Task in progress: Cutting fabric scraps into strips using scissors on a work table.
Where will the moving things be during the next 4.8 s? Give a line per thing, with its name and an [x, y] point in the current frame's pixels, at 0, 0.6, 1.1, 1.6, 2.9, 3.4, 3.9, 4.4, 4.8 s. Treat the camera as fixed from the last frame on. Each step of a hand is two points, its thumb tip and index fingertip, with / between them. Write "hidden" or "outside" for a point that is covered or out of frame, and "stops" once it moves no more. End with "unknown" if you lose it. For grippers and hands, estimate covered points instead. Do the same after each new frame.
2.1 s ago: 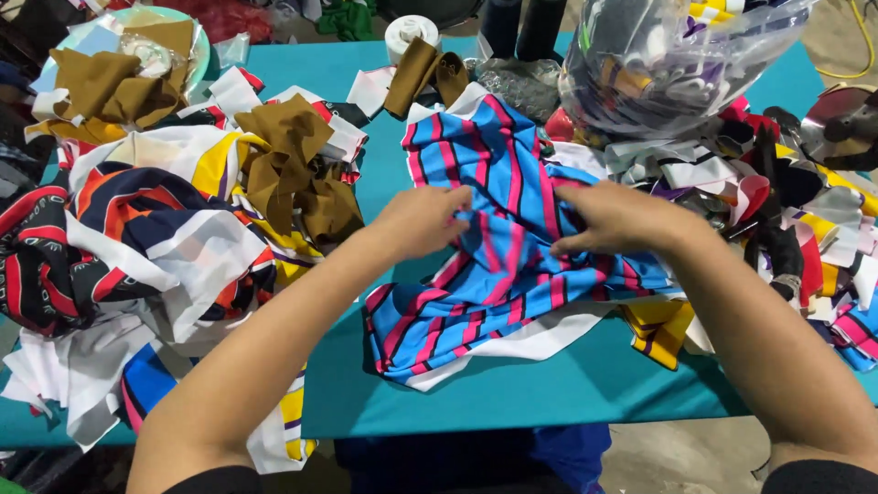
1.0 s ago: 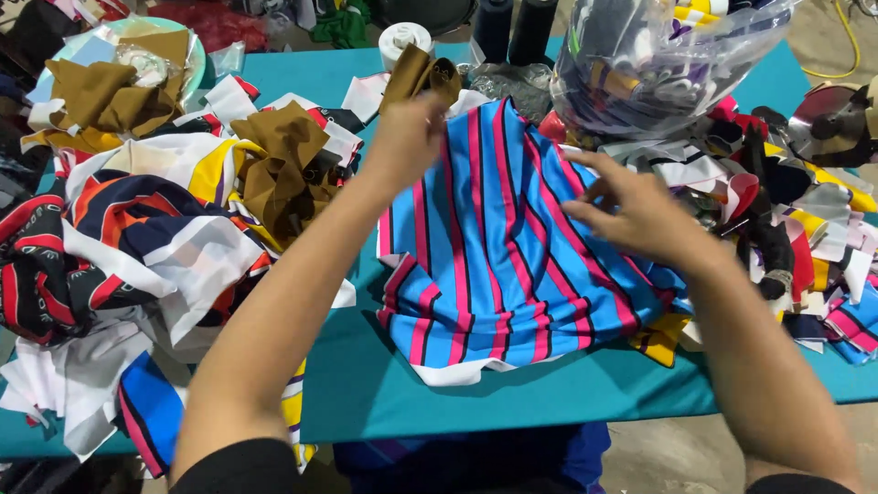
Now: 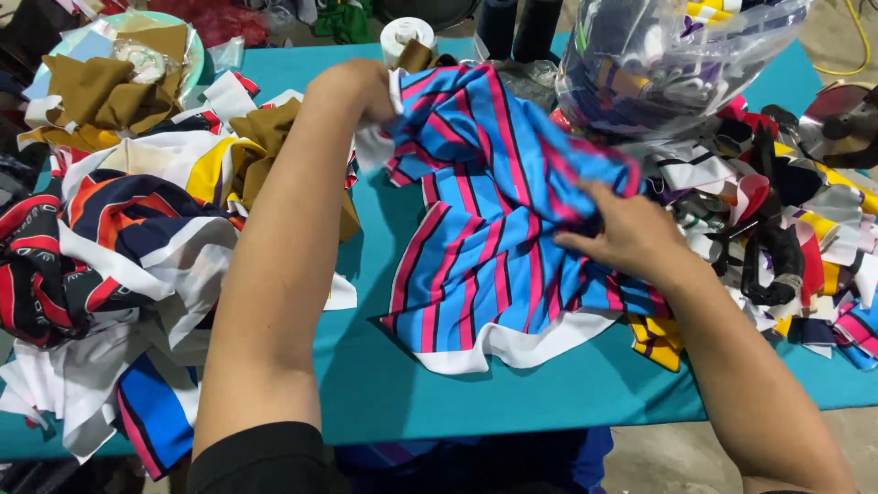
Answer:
blue fabric with pink and black stripes: [505, 220] [497, 206] [501, 182] [495, 172] [498, 186] [497, 184] [494, 194] [482, 202] [490, 192]
large black tailor's scissors: [766, 236] [766, 236] [766, 236] [766, 236] [766, 236] [812, 206] [821, 214] [734, 312] [500, 268]
left hand: [378, 112]/[377, 101] [417, 119]/[424, 112] [495, 212]/[495, 160] [480, 200]/[470, 165] [601, 283]/[594, 269] [655, 305]/[673, 271] [540, 312]/[550, 285] [521, 338]/[533, 281] [495, 283]/[515, 257]
right hand: [557, 233]/[580, 180] [547, 255]/[560, 220] [604, 204]/[590, 181] [566, 230]/[551, 204] [727, 232]/[747, 230] [737, 226]/[779, 214] [808, 254]/[836, 206] [756, 393]/[730, 275] [549, 329]/[522, 244]

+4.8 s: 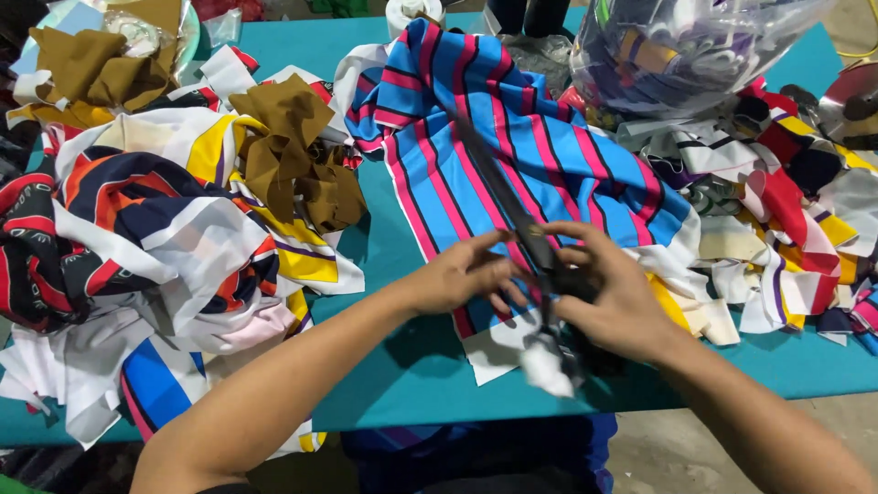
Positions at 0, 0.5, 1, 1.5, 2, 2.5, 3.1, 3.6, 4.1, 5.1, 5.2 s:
blue fabric with pink and black stripes: [508, 172] [506, 169] [523, 159] [507, 152] [507, 152] [506, 178] [512, 169] [515, 145] [500, 188] [531, 190] [533, 190]
large black tailor's scissors: [535, 247] [481, 248] [484, 244] [456, 197] [539, 183] [575, 150] [607, 148] [620, 122] [554, 168] [633, 127] [642, 128]
left hand: [513, 266]/[531, 241] [500, 247]/[511, 252] [498, 241]/[510, 246] [490, 192]/[496, 199] [555, 171]/[549, 196] [559, 372]/[559, 363] [452, 151]/[466, 125] [505, 235]/[506, 208] [569, 373]/[553, 369] [421, 90]/[434, 67] [452, 127]/[452, 101]
right hand: [566, 314]/[539, 226] [608, 244]/[621, 198] [643, 191]/[640, 177] [520, 266]/[517, 232] [550, 267]/[534, 205] [562, 231]/[565, 193] [575, 234]/[601, 182] [583, 191]/[614, 141] [560, 241]/[566, 182] [591, 203]/[631, 146] [593, 201]/[640, 146]

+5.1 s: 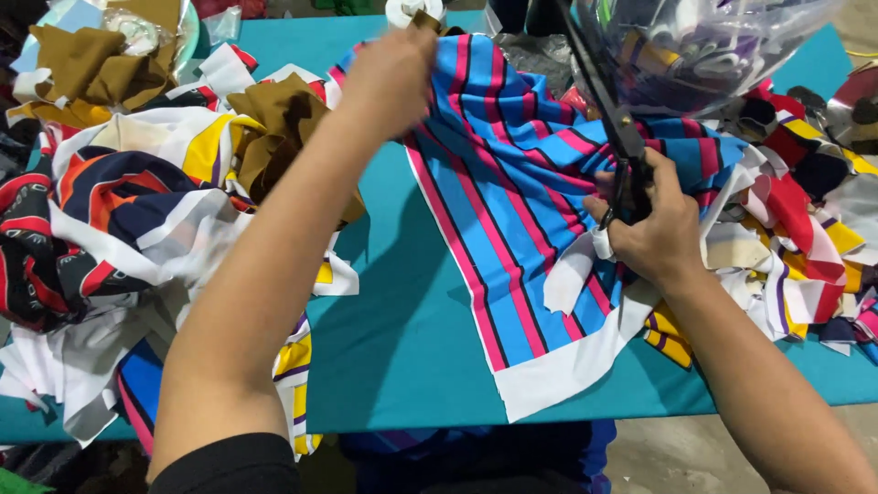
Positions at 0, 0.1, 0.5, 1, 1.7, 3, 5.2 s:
blue fabric with pink and black stripes: [528, 192] [530, 192] [521, 191] [517, 159] [505, 153] [481, 155] [455, 130]
large black tailor's scissors: [621, 133] [629, 135] [613, 144] [605, 139] [590, 144] [526, 88] [553, 124]
left hand: [416, 91]/[429, 68] [447, 128]/[448, 102] [426, 104]/[437, 75] [504, 212]/[505, 165] [450, 233]/[424, 220] [476, 247]/[502, 244] [347, 13]/[346, 9]
right hand: [587, 207]/[628, 149] [589, 205]/[636, 149] [584, 217]/[623, 160] [581, 212]/[626, 164] [577, 221]/[609, 170] [520, 155]/[535, 109] [529, 196]/[563, 145]

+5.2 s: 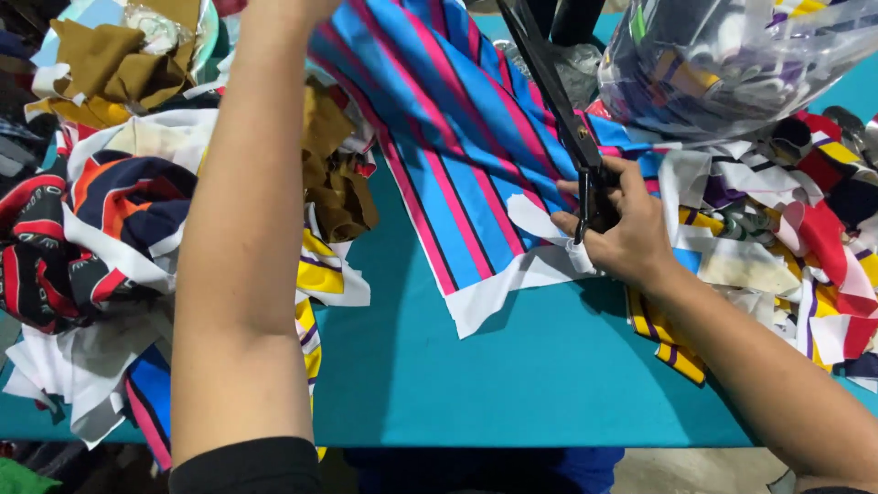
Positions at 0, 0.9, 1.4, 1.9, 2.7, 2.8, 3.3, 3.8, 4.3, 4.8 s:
blue fabric with pink and black stripes: [473, 137] [478, 139] [463, 135] [459, 135] [444, 114] [447, 118] [447, 96] [447, 96] [453, 99] [463, 96]
large black tailor's scissors: [579, 141] [619, 124] [578, 154] [582, 149] [571, 175] [569, 177] [551, 204] [558, 204] [556, 231] [524, 237]
left hand: [369, 15]/[369, 11] [465, 106]/[470, 85] [501, 296]/[498, 291] [457, 205]/[445, 220] [474, 157]/[491, 126] [490, 193]/[495, 166] [436, 127]/[452, 110] [444, 129]/[450, 97] [429, 142]/[422, 89] [465, 158]/[452, 98]
right hand: [550, 214]/[588, 163] [596, 191]/[641, 146] [564, 220]/[577, 177] [598, 213]/[586, 176] [613, 226]/[553, 212] [611, 224]/[548, 219] [629, 253]/[545, 234] [634, 250]/[548, 236] [636, 273]/[576, 237] [579, 293]/[518, 265]

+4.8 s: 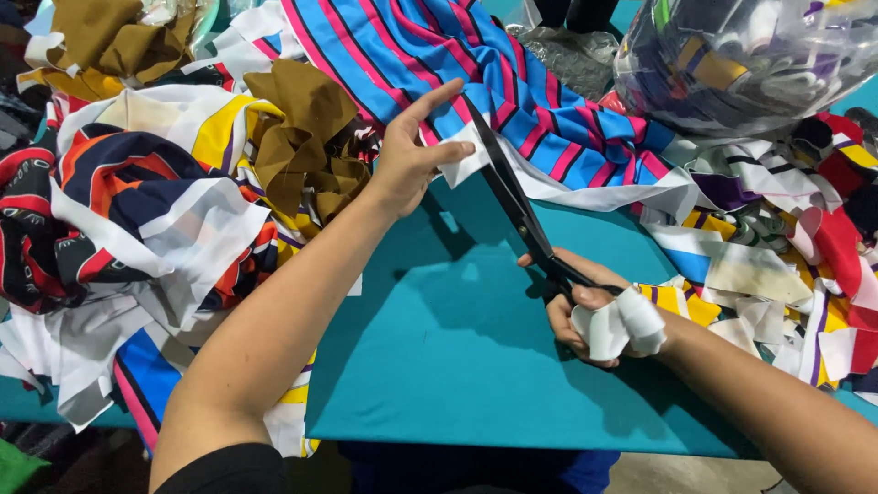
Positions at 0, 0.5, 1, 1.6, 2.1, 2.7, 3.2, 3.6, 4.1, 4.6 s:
large black tailor's scissors: [531, 233] [527, 249] [520, 243] [520, 254] stops
left hand: [473, 149]/[462, 84] [484, 164]/[475, 93] [492, 174]/[478, 89] [492, 172]/[481, 94] [485, 169]/[478, 92] [493, 179]/[480, 95] [487, 156]/[479, 91] [491, 170]/[485, 96] [496, 184]/[488, 98] [475, 147]/[476, 100]
right hand: [587, 294]/[523, 262] [548, 307]/[518, 272] [535, 298]/[510, 270] [524, 316]/[504, 296] [527, 323]/[505, 290] [537, 324]/[510, 289] [529, 323]/[510, 292] [538, 325]/[510, 288] [528, 324]/[510, 290] [529, 325]/[510, 291]

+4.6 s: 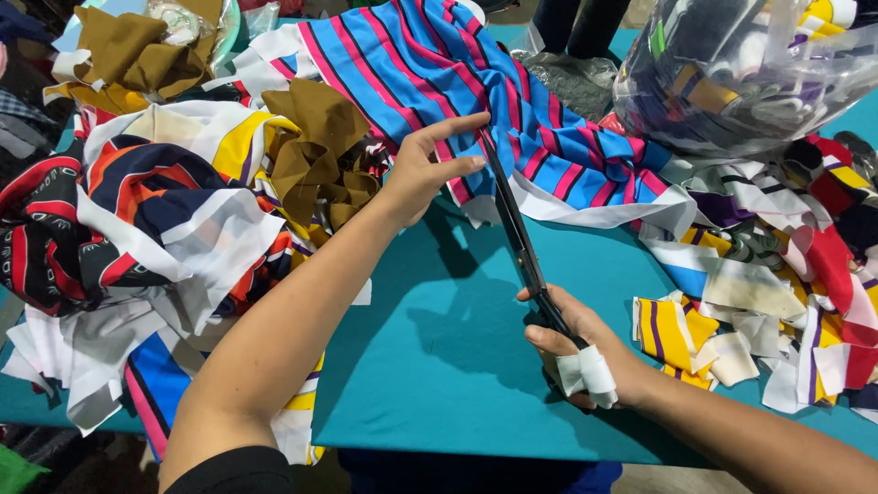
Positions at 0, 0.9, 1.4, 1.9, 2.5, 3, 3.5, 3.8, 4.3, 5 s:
large black tailor's scissors: [528, 263] [525, 264] [528, 263] [530, 264] [532, 262] [532, 262] [531, 262] [532, 262] [532, 257] [626, 145]
left hand: [484, 160]/[485, 117] [475, 147]/[482, 127] [497, 174]/[488, 105] [492, 168]/[492, 123] [498, 186]/[490, 107] [505, 194]/[494, 112] [498, 173]/[493, 114] [506, 192]/[496, 116] [453, 121]/[469, 105] [514, 199]/[528, 179]
right hand: [534, 332]/[515, 300] [537, 334]/[514, 301] [545, 334]/[516, 298] [542, 335]/[517, 300] [546, 334]/[518, 298] [541, 333]/[518, 298] [535, 329]/[518, 297] [543, 335]/[519, 299] [534, 327]/[532, 277] [592, 227]/[624, 145]

